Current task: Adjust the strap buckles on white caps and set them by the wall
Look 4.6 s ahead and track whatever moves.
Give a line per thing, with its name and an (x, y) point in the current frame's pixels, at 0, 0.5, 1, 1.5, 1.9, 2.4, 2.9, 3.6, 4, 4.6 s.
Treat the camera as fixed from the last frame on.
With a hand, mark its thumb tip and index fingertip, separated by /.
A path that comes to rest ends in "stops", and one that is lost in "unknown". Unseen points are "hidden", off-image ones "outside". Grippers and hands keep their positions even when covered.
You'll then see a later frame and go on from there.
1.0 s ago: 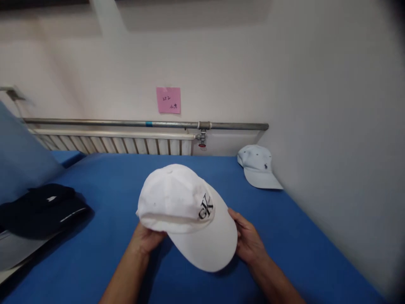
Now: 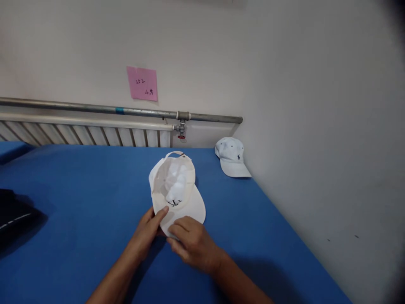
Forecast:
white CK baseball cap: (177, 193) (173, 190) (167, 196) (166, 205) (164, 207) (168, 210) (166, 210) (166, 210) (165, 212) (164, 213)
left hand: (169, 207)/(170, 207) (164, 206)/(162, 200) (151, 195)/(149, 198) (151, 203)/(147, 199) (150, 208)/(149, 202) (152, 208)/(150, 202) (148, 203)/(143, 201) (176, 227)/(178, 220) (175, 226)/(177, 214) (194, 250)/(187, 215)
right hand: (172, 234)/(171, 235) (198, 203)/(197, 205) (193, 209)/(192, 213) (190, 217)/(194, 222) (188, 219)/(194, 224) (187, 211)/(185, 218) (186, 214)/(184, 221) (185, 215)/(183, 221) (184, 215)/(181, 220) (185, 218)/(186, 229)

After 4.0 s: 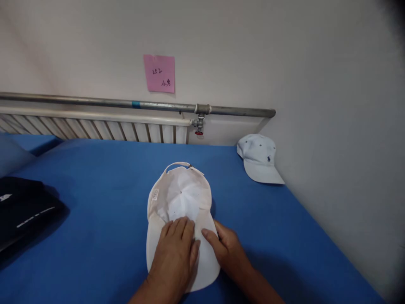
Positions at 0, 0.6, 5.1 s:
white CK baseball cap: (182, 221) (180, 224) (223, 154)
left hand: (193, 239)/(195, 224) (218, 277)/(207, 229) unknown
right hand: (203, 228)/(200, 233) (207, 236)/(207, 248) (237, 166)/(240, 168)

